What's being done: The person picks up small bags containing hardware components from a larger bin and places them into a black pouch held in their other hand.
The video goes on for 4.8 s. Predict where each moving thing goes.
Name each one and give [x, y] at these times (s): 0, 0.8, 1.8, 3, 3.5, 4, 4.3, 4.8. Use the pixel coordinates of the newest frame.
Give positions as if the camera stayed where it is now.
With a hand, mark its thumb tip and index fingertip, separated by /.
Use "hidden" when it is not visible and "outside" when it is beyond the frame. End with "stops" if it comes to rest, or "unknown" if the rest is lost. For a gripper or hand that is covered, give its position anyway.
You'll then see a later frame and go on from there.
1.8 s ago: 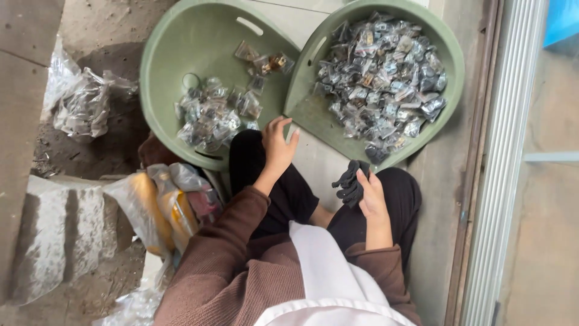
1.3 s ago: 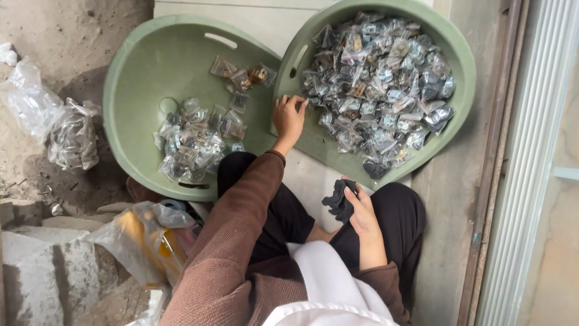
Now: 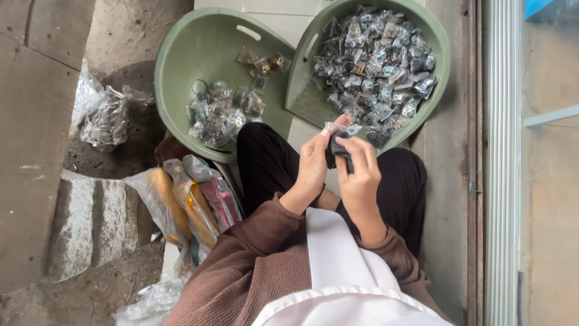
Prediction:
black cloth pouch: [339, 149] [357, 137] [346, 153] [332, 156] [330, 151] [340, 144] [344, 147] [351, 138]
small clear bag of silver hardware: [340, 131] [333, 133] [330, 137] [333, 136] [326, 139] [330, 136] [329, 144] [323, 143]
left hand: [327, 131]/[344, 118] [317, 126]/[334, 119] [312, 126]/[334, 127] [320, 129]/[332, 115] [313, 128]/[326, 116] [321, 137]/[331, 128] [315, 130]/[329, 119] [309, 127]/[324, 119]
right hand: [336, 148]/[337, 141] [355, 122]/[357, 115] [338, 144]/[351, 131] [335, 154]/[325, 154] [338, 152]/[325, 146] [340, 134]/[335, 128] [344, 136]/[337, 133] [352, 131]/[347, 124]

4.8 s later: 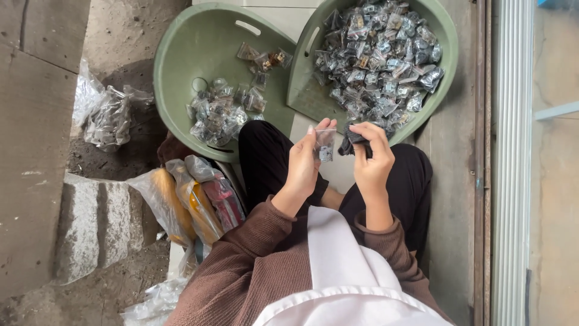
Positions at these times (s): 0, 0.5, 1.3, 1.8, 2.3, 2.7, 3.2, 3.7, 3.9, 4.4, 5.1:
black cloth pouch: [354, 140] [350, 147] [340, 173] [285, 157] [240, 139] [292, 143] [336, 146] [372, 147] [368, 152] [369, 159] [336, 145]
small clear bag of silver hardware: [325, 145] [328, 143] [317, 138] [271, 128] [212, 118] hidden hidden hidden hidden hidden hidden
small clear bag of metal parts: hidden hidden hidden hidden hidden hidden hidden hidden hidden [372, 102] [341, 130]
left hand: [311, 128]/[326, 120] [319, 126]/[334, 118] [302, 122]/[320, 113] [272, 135]/[274, 135] [217, 134]/[221, 135] [288, 133]/[284, 123] [328, 130]/[333, 130] [356, 111]/[355, 111] [384, 101]/[379, 75] [367, 93]/[363, 77] [316, 127]/[339, 105]
right hand: [354, 133]/[349, 127] [352, 141]/[344, 136] [330, 165]/[332, 151] [279, 137]/[278, 142] [221, 117]/[226, 125] [299, 124]/[295, 122] [320, 152]/[346, 135] [376, 140]/[376, 137] [375, 146]/[374, 141] [378, 152]/[372, 147] [336, 145]/[344, 132]

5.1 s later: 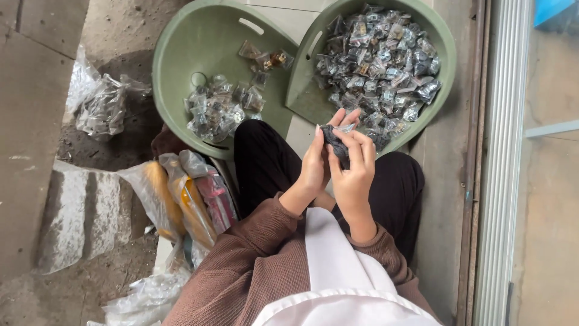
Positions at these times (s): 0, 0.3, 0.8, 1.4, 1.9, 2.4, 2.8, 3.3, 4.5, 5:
black cloth pouch: [337, 147] [342, 164] [375, 160] [363, 165] [353, 170] [346, 178] [355, 178] [336, 169] [352, 167] [341, 172]
small clear bag of metal parts: [342, 133] [342, 139] [343, 154] [338, 158] [339, 153] [331, 151] [332, 164] hidden [327, 160] [325, 155]
left hand: [318, 129]/[341, 108] [322, 137]/[342, 118] [331, 148]/[349, 131] [331, 142]/[352, 138] [341, 146]/[360, 125] [325, 145]/[326, 124] [315, 140]/[359, 122] [320, 141]/[367, 145] [324, 135]/[346, 121] [319, 135]/[337, 111]
right hand: [336, 147]/[345, 135] [334, 157]/[338, 149] [365, 148]/[377, 141] [361, 154]/[365, 146] [361, 159]/[355, 142] [339, 171]/[342, 161] [344, 173]/[354, 163] [339, 158]/[328, 160] [346, 160]/[345, 154] [333, 168]/[335, 158]

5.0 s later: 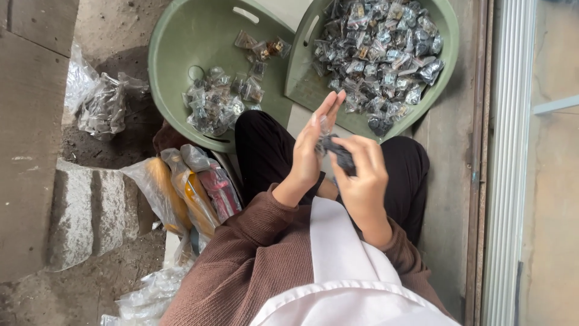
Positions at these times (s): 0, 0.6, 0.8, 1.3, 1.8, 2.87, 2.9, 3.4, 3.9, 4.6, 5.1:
black cloth pouch: [339, 154] [335, 152] [334, 160] [337, 166] [334, 162] [337, 157] [337, 158] [349, 158] [349, 146] [310, 169] [257, 141]
small clear bag of metal parts: [323, 138] [319, 144] [312, 139] [315, 144] [318, 144] [321, 140] [322, 141] [313, 145] [329, 140] [289, 144] [226, 127]
left hand: [316, 117]/[333, 92] [309, 122]/[336, 100] [301, 117]/[326, 95] [302, 122]/[329, 99] [308, 122]/[339, 96] [311, 112]/[339, 91] [311, 112]/[338, 91] [293, 114]/[317, 99] [345, 142]/[338, 98] [278, 125]/[275, 97] [221, 123]/[214, 117]
right hand: [332, 150]/[333, 139] [324, 148]/[327, 138] [325, 157]/[327, 147] [326, 154]/[331, 146] [331, 155]/[331, 141] [327, 151]/[332, 136] [327, 151]/[333, 135] [340, 147]/[345, 135] [336, 137]/[345, 130] [302, 146]/[299, 148] [242, 122]/[240, 124]

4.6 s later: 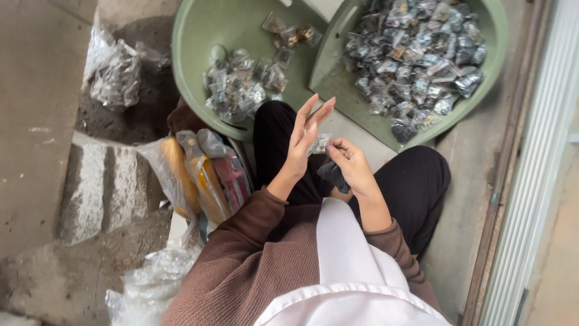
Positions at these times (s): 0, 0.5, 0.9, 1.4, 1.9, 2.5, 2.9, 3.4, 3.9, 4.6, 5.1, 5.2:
black cloth pouch: [334, 172] [280, 130] [304, 123] [364, 152] [377, 139] [386, 130] [396, 141] [404, 173] [406, 176] [392, 174] [383, 175] [376, 176]
small clear bag of metal parts: [319, 144] [251, 110] [211, 77] hidden hidden hidden hidden hidden hidden hidden hidden hidden
small dusty bag of brownish hardware: hidden hidden hidden hidden hidden [390, 95] [373, 112] [398, 148] [391, 154] [392, 144] [389, 146] [381, 142]
left hand: [314, 124]/[315, 93] [248, 107]/[240, 98] [215, 99]/[201, 88] [324, 125]/[323, 114] [372, 108]/[379, 102] [384, 99]/[383, 98] [362, 109]/[363, 110] [388, 152]/[398, 141] [380, 153]/[393, 140] [374, 154]/[386, 137] [373, 151]/[382, 130] [367, 145]/[377, 125]
right hand: [331, 147]/[326, 147] [269, 107]/[265, 109] [302, 98]/[290, 100] [368, 132]/[362, 131] [382, 117]/[382, 117] [402, 112]/[392, 110] [404, 127]/[408, 116] [395, 166]/[404, 163] [404, 165]/[409, 162] [384, 164]/[393, 155] [374, 166]/[382, 161] [370, 169]/[375, 164]

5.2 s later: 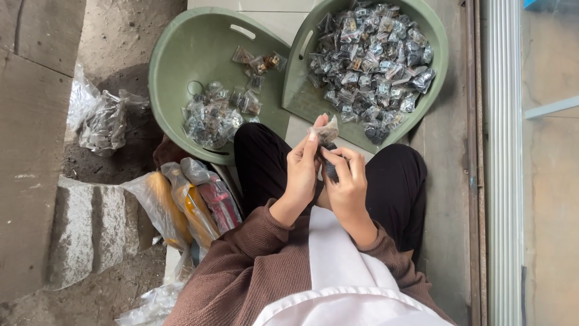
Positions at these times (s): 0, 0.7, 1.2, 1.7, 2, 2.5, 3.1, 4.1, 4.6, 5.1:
black cloth pouch: [329, 161] [348, 160] [357, 148] [344, 158] [354, 151] [358, 169] [335, 159] [344, 156] [332, 157] [339, 156]
small dusty bag of brownish hardware: [327, 131] [323, 135] [334, 140] [328, 141] [335, 138] [322, 149] [325, 146] [328, 162] [324, 165] [327, 167]
left hand: [314, 135]/[321, 119] [310, 132]/[320, 119] [320, 136]/[332, 123] [317, 135]/[334, 126] [320, 140]/[324, 123] [309, 134]/[334, 113] [312, 138]/[339, 118] [312, 146]/[343, 127] [299, 146]/[346, 127] [300, 143]/[350, 133]
right hand: [324, 156]/[325, 150] [341, 158]/[338, 148] [350, 132]/[350, 122] [338, 148]/[341, 130] [348, 141]/[357, 124] [348, 163]/[360, 153] [324, 160]/[329, 147] [336, 149]/[338, 144] [324, 157]/[323, 152] [330, 156]/[331, 151]

